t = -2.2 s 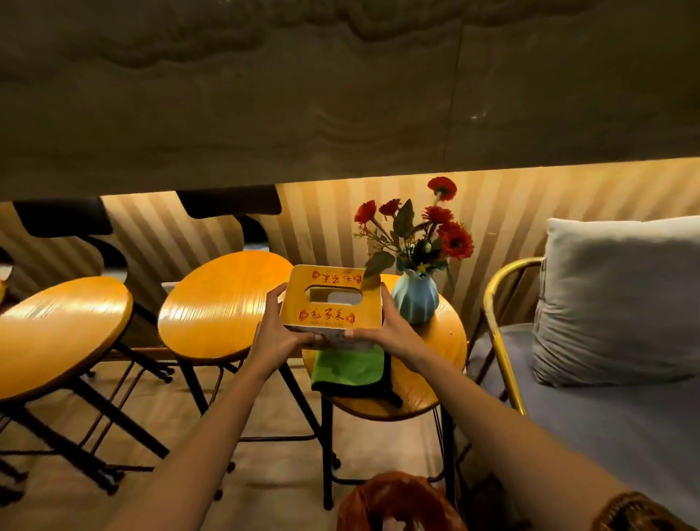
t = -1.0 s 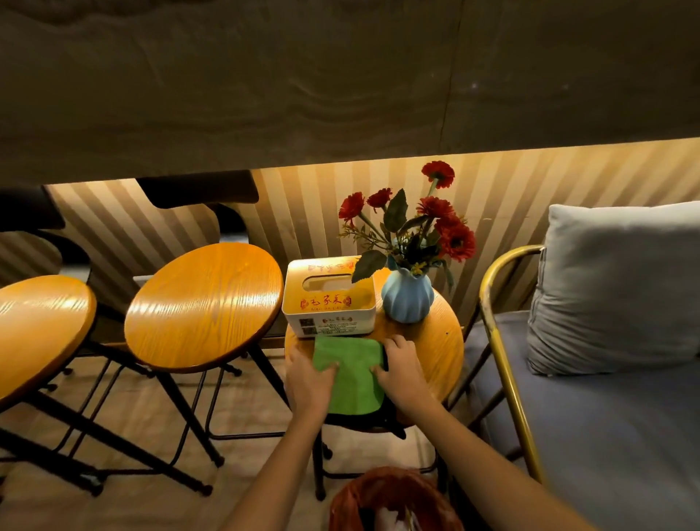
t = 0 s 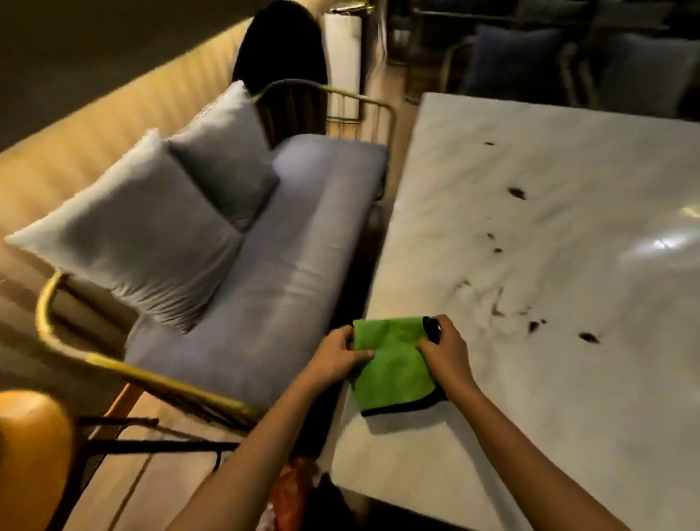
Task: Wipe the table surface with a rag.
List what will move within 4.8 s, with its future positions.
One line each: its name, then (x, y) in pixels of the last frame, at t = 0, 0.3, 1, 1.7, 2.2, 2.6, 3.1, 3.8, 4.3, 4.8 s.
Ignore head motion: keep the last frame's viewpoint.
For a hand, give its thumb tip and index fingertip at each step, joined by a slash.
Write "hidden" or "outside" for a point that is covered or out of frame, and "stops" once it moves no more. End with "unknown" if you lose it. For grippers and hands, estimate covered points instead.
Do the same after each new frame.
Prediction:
green rag with black trim: (396, 365) (483, 417) (639, 514) outside (652, 510) (649, 505) (691, 434) outside (565, 367) (566, 365)
left hand: (376, 363)/(375, 348) (431, 372)/(439, 368) (558, 425)/(590, 419) (586, 431)/(617, 420) (578, 413)/(594, 423) (647, 359)/(682, 366) (649, 362)/(686, 366) (627, 324)/(656, 323) (593, 309)/(625, 313) (579, 305)/(612, 311)
right hand: (429, 348)/(431, 334) (482, 395)/(516, 391) (616, 459)/(640, 479) outside (622, 455)/(662, 470) (645, 431)/(681, 465) (673, 381)/outside (686, 350)/outside (547, 328)/(570, 325) (541, 320)/(572, 320)

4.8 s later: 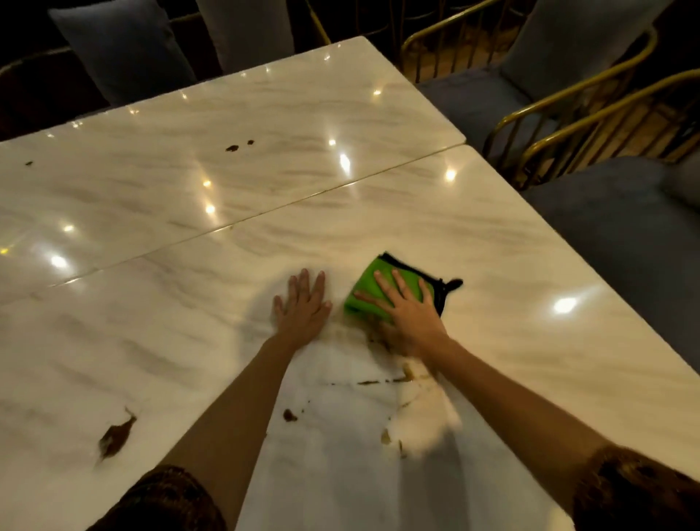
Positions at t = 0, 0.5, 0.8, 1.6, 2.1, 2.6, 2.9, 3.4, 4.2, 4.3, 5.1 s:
green rag with black trim: (394, 296) (422, 321) (429, 368) (501, 399) (643, 361) (650, 465) outside (442, 496) (359, 431) (380, 370) (336, 347)
left hand: (328, 299)/(320, 271) (342, 328)/(337, 296) (343, 328)/(338, 297) (408, 340)/(416, 308) (408, 341)/(416, 310) (409, 341)/(415, 309) (409, 343)/(415, 310) (317, 339)/(323, 309) (300, 345)/(305, 312) (300, 345)/(305, 312) (258, 318)/(252, 286)
right hand: (376, 329)/(361, 300) (397, 346)/(388, 313) (403, 409)/(395, 368) (460, 422)/(463, 383) (595, 354)/(604, 327) (618, 466)/(619, 422) (642, 420)/(657, 391) (398, 492)/(415, 445) (326, 443)/(333, 402) (346, 381)/(354, 348) (311, 368)/(310, 336)

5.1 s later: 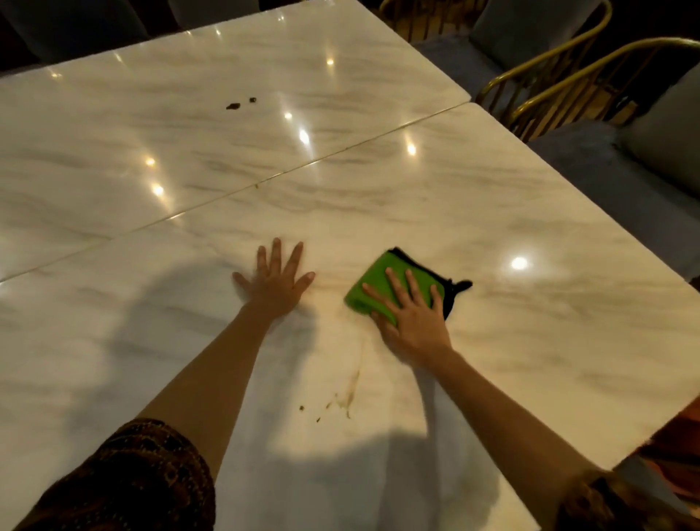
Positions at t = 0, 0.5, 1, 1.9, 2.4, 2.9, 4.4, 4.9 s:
green rag with black trim: (398, 290) (347, 280) (364, 205) (298, 174) (302, 172) (293, 270) (391, 464) outside
left hand: (310, 272)/(297, 243) (296, 266)/(285, 239) (279, 241)/(261, 220) (242, 273)/(192, 244) (245, 284)/(191, 245) (252, 308)/(224, 266) (276, 348)/(261, 300) (297, 469)/(307, 412)
right hand: (376, 312)/(370, 284) (337, 324)/(324, 301) (340, 227)/(331, 204) (265, 193)/(267, 171) (279, 185)/(280, 169) (285, 296)/(275, 275) (358, 499)/(361, 452) outside

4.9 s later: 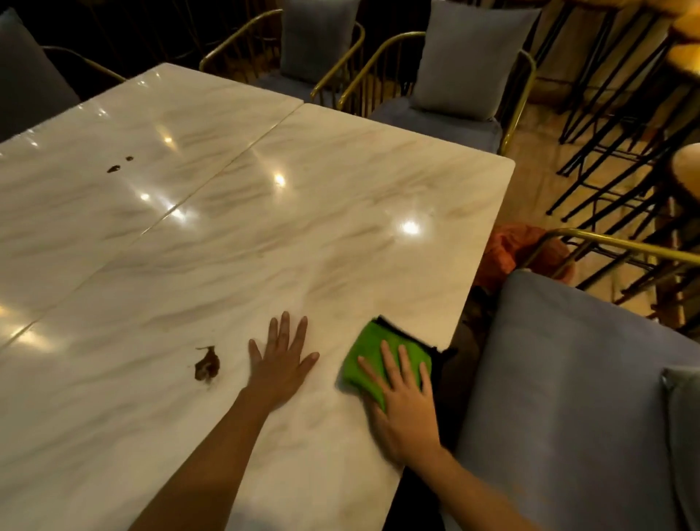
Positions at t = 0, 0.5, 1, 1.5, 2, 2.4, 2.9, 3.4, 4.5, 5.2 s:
green rag with black trim: (389, 362) (432, 274) (403, 332) (450, 217) (390, 225) (425, 187) (395, 294) (375, 314) (328, 404) (271, 295)
left hand: (316, 352)/(303, 317) (317, 355)/(305, 319) (328, 340)/(313, 315) (367, 284)/(353, 260) (368, 281)/(351, 263) (367, 282)/(352, 259) (342, 284)/(334, 255) (267, 446)/(259, 394) (204, 469)/(181, 420) (191, 448)/(145, 398)
right hand: (364, 414)/(361, 371) (410, 286)/(411, 264) (385, 358)/(378, 325) (431, 226)/(432, 209) (370, 251)/(366, 233) (413, 199)/(414, 188) (379, 323)/(375, 294) (355, 335)/(350, 310) (296, 440)/(299, 396) (236, 313)/(252, 289)

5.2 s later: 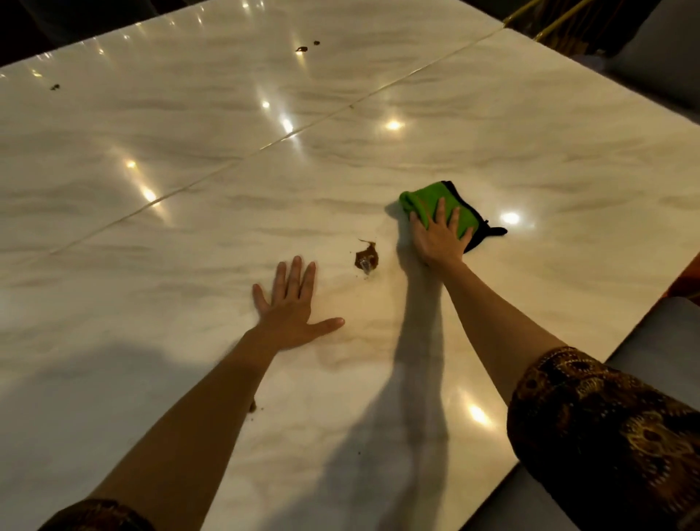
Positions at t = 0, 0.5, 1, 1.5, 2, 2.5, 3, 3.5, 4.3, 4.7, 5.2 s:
green rag with black trim: (443, 215) (399, 224) (358, 284) (442, 171) (401, 201) (378, 112) (299, 151) (314, 155) (318, 308) (333, 259) (291, 325)
left hand: (341, 321)/(311, 263) (345, 331)/(308, 262) (339, 327)/(302, 261) (351, 217)/(330, 191) (342, 214)/(329, 188) (337, 198)/(298, 182) (333, 203)/(296, 185) (261, 244)/(214, 227) (241, 341)/(216, 296) (241, 342)/(215, 296) (234, 357)/(213, 298)
right hand: (405, 220)/(421, 203) (374, 245)/(372, 217) (340, 319)/(334, 283) (422, 190)/(420, 167) (389, 234)/(380, 208) (359, 126)/(358, 109) (298, 177)/(282, 159) (295, 175)/(292, 152) (291, 347)/(293, 307) (311, 287)/(308, 258) (282, 355)/(272, 315)

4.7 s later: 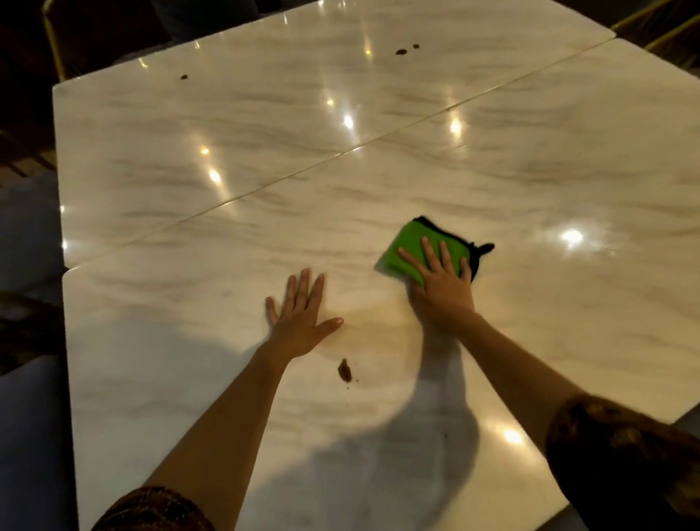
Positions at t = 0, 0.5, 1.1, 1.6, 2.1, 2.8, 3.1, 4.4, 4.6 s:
green rag with black trim: (431, 254) (391, 309) (376, 363) (467, 442) (272, 506) (460, 443) (423, 516) (349, 456) (235, 498)
left hand: (339, 318)/(320, 274) (332, 331)/(317, 276) (295, 360)/(301, 321) (269, 386)/(280, 346) (270, 387)/(280, 345) (277, 426)/(280, 347) (316, 429)/(298, 344) (172, 444)/(194, 385) (171, 446)/(194, 387)
right hand: (408, 277)/(405, 250) (382, 335)/(373, 298) (328, 398)/(343, 358) (426, 446)/(445, 408) outside/(246, 488) (413, 457)/(431, 413) outside/(403, 486) (307, 450)/(330, 416) (192, 507)/(217, 464)

